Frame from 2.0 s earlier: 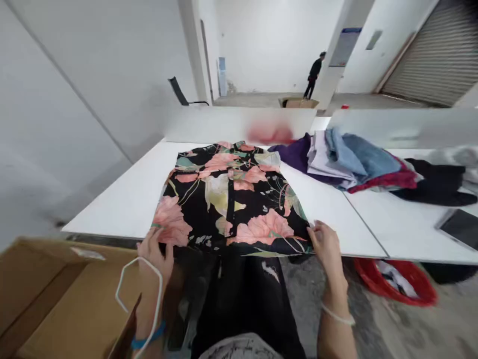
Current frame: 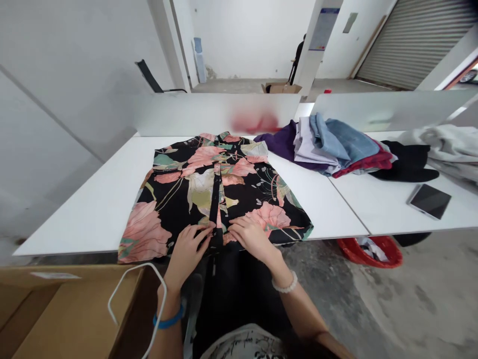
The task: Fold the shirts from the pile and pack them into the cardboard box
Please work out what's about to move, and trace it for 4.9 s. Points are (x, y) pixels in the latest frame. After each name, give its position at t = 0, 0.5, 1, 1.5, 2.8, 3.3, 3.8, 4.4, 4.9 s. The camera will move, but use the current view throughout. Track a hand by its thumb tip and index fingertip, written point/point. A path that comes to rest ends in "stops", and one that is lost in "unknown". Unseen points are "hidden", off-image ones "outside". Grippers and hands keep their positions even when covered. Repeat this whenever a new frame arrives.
black floral shirt: (215, 194) (215, 192) (217, 193) (219, 194) (224, 227) (217, 248) (209, 175) (211, 180) (232, 200)
left hand: (209, 237)/(214, 228) (210, 221)/(213, 216) (219, 236)/(222, 233) (150, 239)/(138, 234) unknown
right hand: (230, 231)/(227, 232) (221, 238)/(218, 238) (228, 239)/(222, 225) (301, 215)/(297, 212) (345, 247)/(344, 244) (339, 194)/(341, 193) unknown

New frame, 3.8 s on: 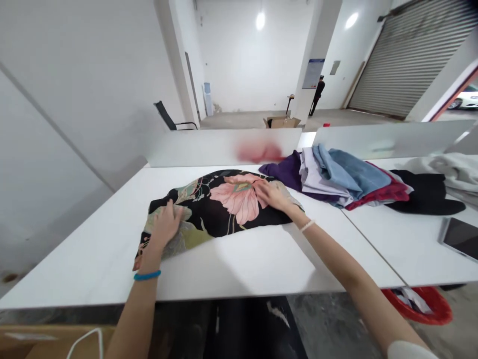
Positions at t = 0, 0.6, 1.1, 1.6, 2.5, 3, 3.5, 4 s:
black floral shirt: (215, 206) (217, 211) (239, 235) (243, 237) (243, 236) (241, 236) (239, 238) (248, 246)
left hand: (181, 206)/(170, 198) (181, 221)/(179, 213) (199, 241)/(196, 225) (259, 287)/(263, 259) (247, 273)/(257, 256) (179, 273)/(190, 248) (277, 292)/(285, 263) (346, 298)/(355, 279)

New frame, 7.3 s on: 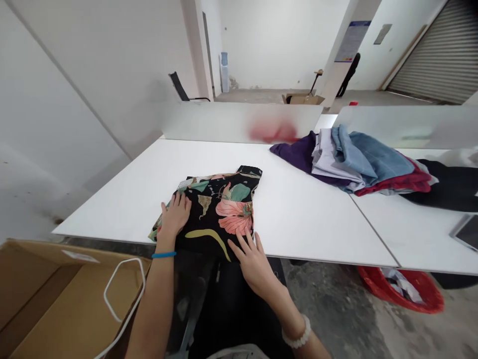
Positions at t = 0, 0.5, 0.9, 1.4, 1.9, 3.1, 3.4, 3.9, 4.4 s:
black floral shirt: (211, 213) (209, 215) (207, 214) (204, 218) (212, 222) (215, 235) (206, 223) (19, 275) outside
left hand: (190, 204)/(187, 194) (259, 199)/(263, 190) (255, 187)/(258, 179) (240, 177)/(238, 167) (203, 188)/(192, 177) (211, 196)/(214, 194) (190, 188)/(197, 181) outside outside
right hand: (242, 258)/(228, 241) (242, 258)/(230, 240) (239, 257)/(229, 241) (232, 271)/(226, 247) (249, 261)/(238, 258) (252, 263)/(256, 247) (244, 250)/(241, 234) (119, 259)/(117, 242) (51, 292)/(33, 286)

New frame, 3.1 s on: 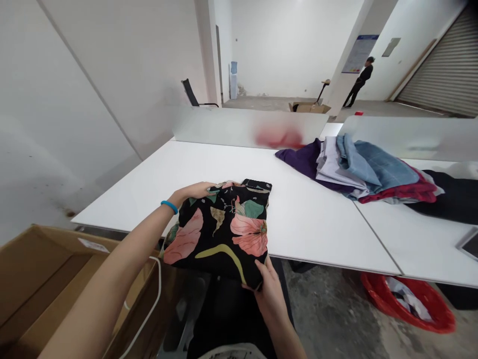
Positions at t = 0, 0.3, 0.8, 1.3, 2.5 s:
black floral shirt: (220, 231) (213, 218) (52, 250) outside hidden
left hand: (218, 194)/(221, 193) (199, 185)/(206, 179) outside/(13, 197) outside unknown
right hand: (255, 258)/(259, 245) (248, 245)/(245, 231) (135, 243)/(133, 229) (72, 270)/(57, 264) (115, 276)/(101, 280)

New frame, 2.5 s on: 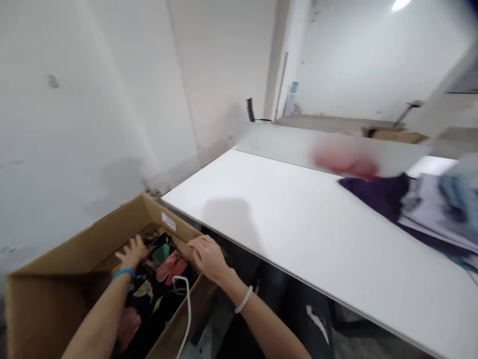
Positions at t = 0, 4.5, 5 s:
purple shirt: (378, 196) (378, 201) (345, 200)

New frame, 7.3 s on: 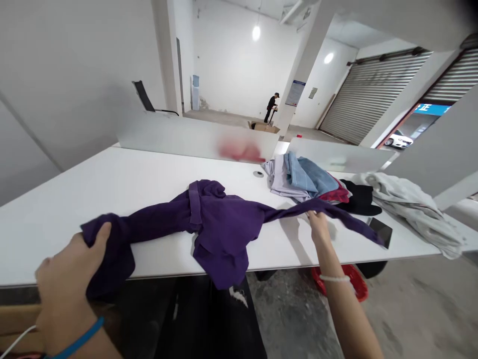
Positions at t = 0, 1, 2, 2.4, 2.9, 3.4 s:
purple shirt: (213, 227) (206, 223) (223, 226) (228, 220) (211, 222) (217, 215)
left hand: (111, 224)/(90, 232) (150, 236)/(149, 243) (210, 210)/(218, 215) (208, 184)/(210, 185) (195, 169)/(183, 163) (205, 165)/(188, 155)
right hand: (305, 205)/(304, 202) (228, 223)/(222, 205) unknown

